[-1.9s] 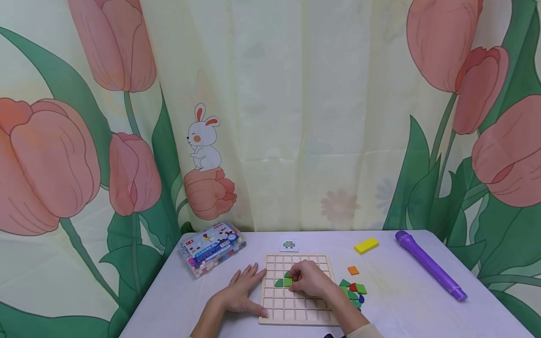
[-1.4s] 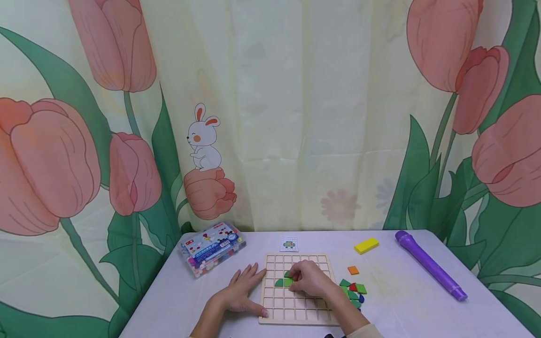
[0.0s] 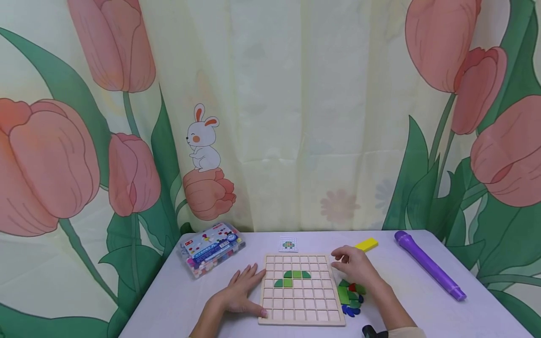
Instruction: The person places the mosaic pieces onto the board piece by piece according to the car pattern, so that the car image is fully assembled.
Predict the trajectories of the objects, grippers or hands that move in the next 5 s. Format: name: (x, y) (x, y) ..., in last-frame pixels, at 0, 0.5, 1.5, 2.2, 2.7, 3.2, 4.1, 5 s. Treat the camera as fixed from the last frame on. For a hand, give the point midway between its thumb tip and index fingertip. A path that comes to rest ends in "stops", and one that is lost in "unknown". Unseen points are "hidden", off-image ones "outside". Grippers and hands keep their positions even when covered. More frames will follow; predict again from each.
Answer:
orange square tile: hidden hidden (351, 270) (350, 271) (348, 266) (335, 258) (313, 266) (301, 278)
right hand: (335, 261) (345, 262) (354, 272) (355, 273) (352, 269) (338, 261) (316, 270) (304, 283)

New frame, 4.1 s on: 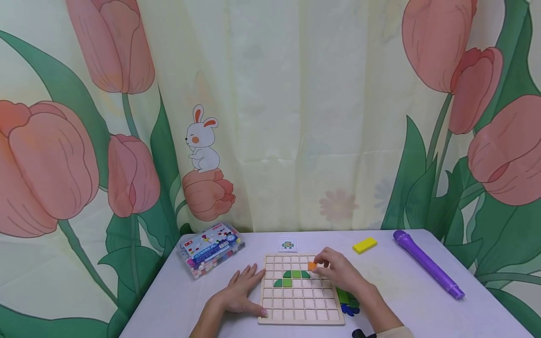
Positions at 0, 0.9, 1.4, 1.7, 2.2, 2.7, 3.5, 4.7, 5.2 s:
orange square tile: (312, 266) (301, 278) (298, 282) stops
right hand: (315, 269) (303, 282) (302, 287) (302, 287) (299, 287) (302, 280) (327, 267) (353, 285) (355, 289)

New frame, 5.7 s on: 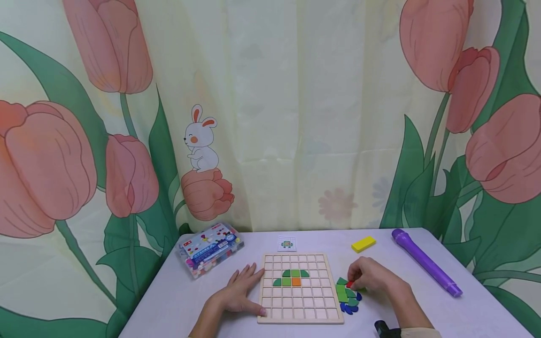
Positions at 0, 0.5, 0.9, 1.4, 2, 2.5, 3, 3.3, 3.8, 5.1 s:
red quarter-circle tile: (349, 284) (349, 284) (345, 274) (336, 264) (317, 269) (308, 276) (305, 280) stops
right hand: (354, 287) (353, 286) (349, 277) (339, 267) (319, 271) (311, 276) (308, 279) (308, 282) (307, 283) (316, 271)

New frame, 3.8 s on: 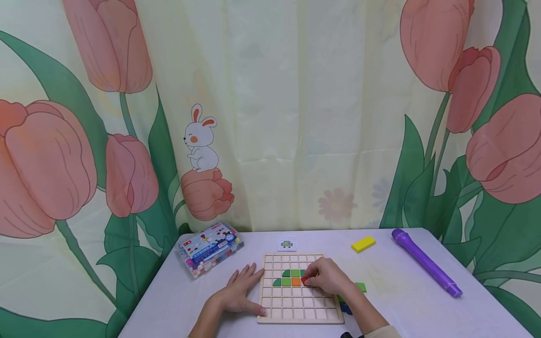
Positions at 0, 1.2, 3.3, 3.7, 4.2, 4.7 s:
dark green quarter-circle tile: hidden hidden (340, 281) (340, 279) (340, 278) (335, 267)
right hand: (307, 283) (315, 272) (344, 283) (343, 282) (344, 279) (338, 267)

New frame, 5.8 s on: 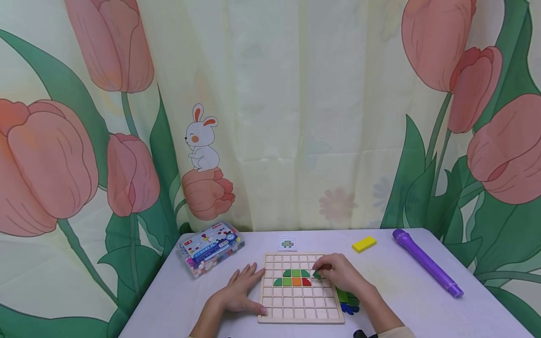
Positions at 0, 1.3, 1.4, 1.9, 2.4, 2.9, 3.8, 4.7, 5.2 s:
right hand: (319, 273) (317, 281) (317, 281) (317, 282) (318, 284) (321, 275) (339, 273) (352, 290) (352, 292)

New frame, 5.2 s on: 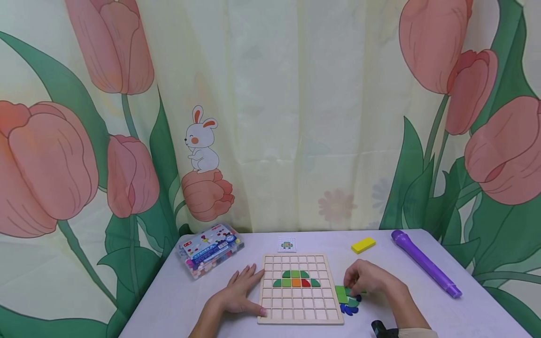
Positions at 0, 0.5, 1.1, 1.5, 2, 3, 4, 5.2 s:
dark green quarter-circle tile: (348, 291) (347, 287) (346, 286) (343, 282) (331, 272) (309, 271) (280, 282) (276, 290)
right hand: (352, 293) (350, 290) (349, 289) (348, 284) (333, 271) (310, 272) (283, 285) (278, 293)

